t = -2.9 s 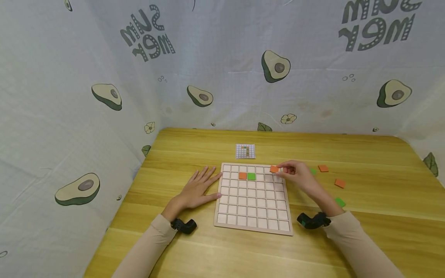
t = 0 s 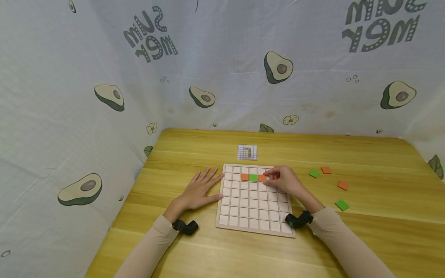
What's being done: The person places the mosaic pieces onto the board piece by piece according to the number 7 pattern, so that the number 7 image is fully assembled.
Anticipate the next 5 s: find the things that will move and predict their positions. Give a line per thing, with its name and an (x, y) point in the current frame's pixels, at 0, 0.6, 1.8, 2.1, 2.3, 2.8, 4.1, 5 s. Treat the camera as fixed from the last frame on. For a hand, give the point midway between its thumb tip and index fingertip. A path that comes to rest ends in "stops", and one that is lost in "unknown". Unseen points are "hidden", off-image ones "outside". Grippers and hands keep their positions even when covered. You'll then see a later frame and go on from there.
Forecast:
right hand: (273, 180) (281, 171) (321, 167) (325, 170) (325, 171) stops

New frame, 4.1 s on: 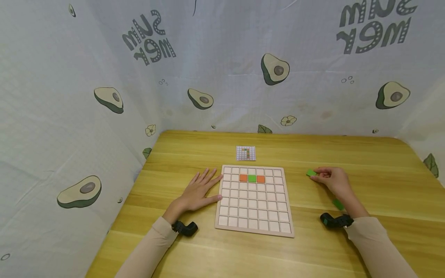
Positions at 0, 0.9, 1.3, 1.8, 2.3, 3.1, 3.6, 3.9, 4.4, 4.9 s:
green square mosaic tile: (311, 174) (310, 171) (304, 172) (293, 175) (282, 178) (267, 182) (263, 185) stops
right hand: (323, 175) (322, 173) (315, 173) (305, 178) (293, 181) (277, 185) (272, 187) stops

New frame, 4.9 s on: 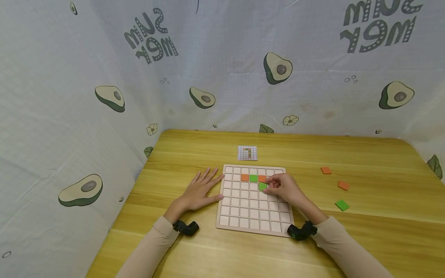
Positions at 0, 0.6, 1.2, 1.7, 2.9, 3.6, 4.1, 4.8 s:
right hand: (273, 188) (273, 188) (277, 184) (293, 175) (337, 176) (351, 180) (354, 182) (352, 184)

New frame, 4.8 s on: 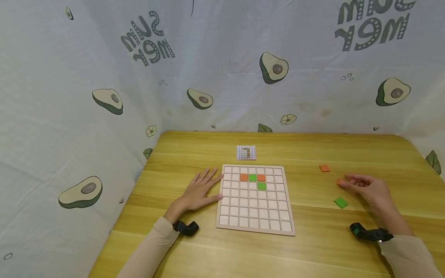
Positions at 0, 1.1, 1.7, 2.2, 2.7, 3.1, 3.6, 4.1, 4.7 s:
orange square mosaic tile: (341, 182) (342, 182) (341, 182) (342, 180) (341, 176) (334, 175) (320, 177) (307, 179) (296, 180)
right hand: (350, 181) (351, 183) (351, 183) (352, 182) (351, 177) (344, 177) (330, 179) (317, 181) (305, 181)

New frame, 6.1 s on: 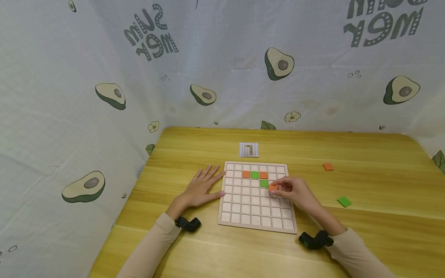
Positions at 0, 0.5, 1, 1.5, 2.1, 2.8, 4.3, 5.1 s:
orange square mosaic tile: (273, 188) (268, 189) (265, 190) stops
right hand: (280, 191) (275, 192) (273, 192) (272, 193) (272, 194) (272, 194) (310, 185) (340, 190)

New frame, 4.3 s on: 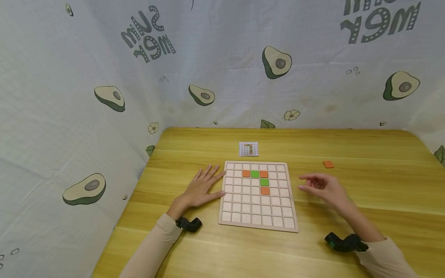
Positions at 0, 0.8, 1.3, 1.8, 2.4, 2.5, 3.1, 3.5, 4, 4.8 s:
right hand: (309, 184) (340, 188) (354, 194) (357, 199) (358, 202) (358, 202) (357, 202) (358, 202) (357, 201) (355, 196)

